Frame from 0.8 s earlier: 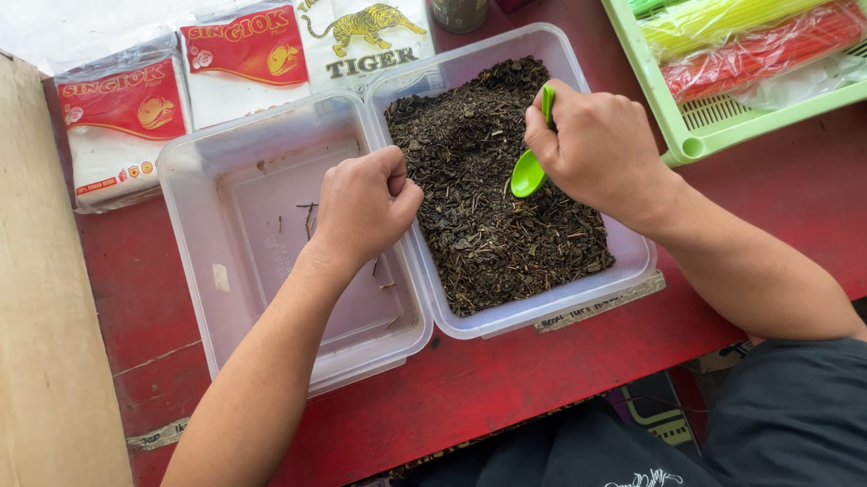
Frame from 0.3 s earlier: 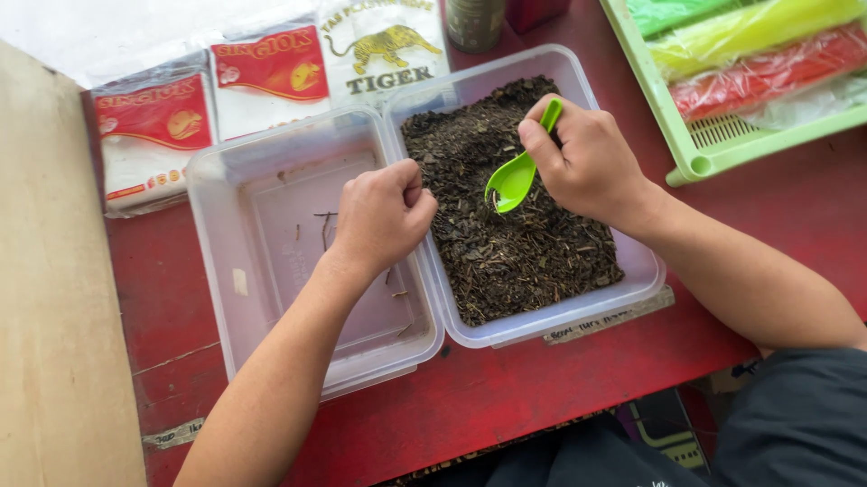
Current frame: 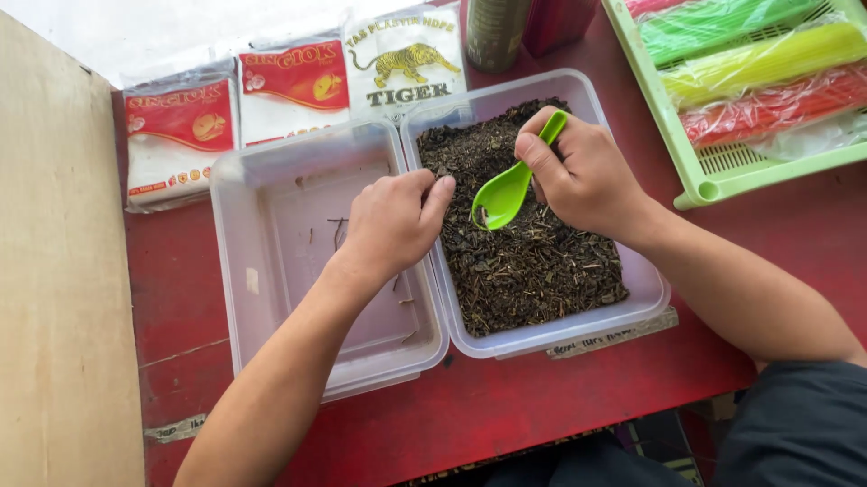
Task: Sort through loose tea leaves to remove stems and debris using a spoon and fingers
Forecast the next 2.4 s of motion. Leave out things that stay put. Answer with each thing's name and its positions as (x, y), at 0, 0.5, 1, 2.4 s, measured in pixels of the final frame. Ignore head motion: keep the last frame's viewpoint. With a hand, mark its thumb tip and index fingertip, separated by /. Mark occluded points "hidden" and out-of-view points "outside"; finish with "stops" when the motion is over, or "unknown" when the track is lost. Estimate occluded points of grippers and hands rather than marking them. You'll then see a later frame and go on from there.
left hand: (449, 181)/(424, 209) (484, 240)/(499, 211) (491, 239)/(499, 225) (370, 202)/(374, 199)
right hand: (525, 133)/(521, 156) (522, 142)/(514, 157) (526, 133)/(520, 155) (533, 158)/(533, 167)

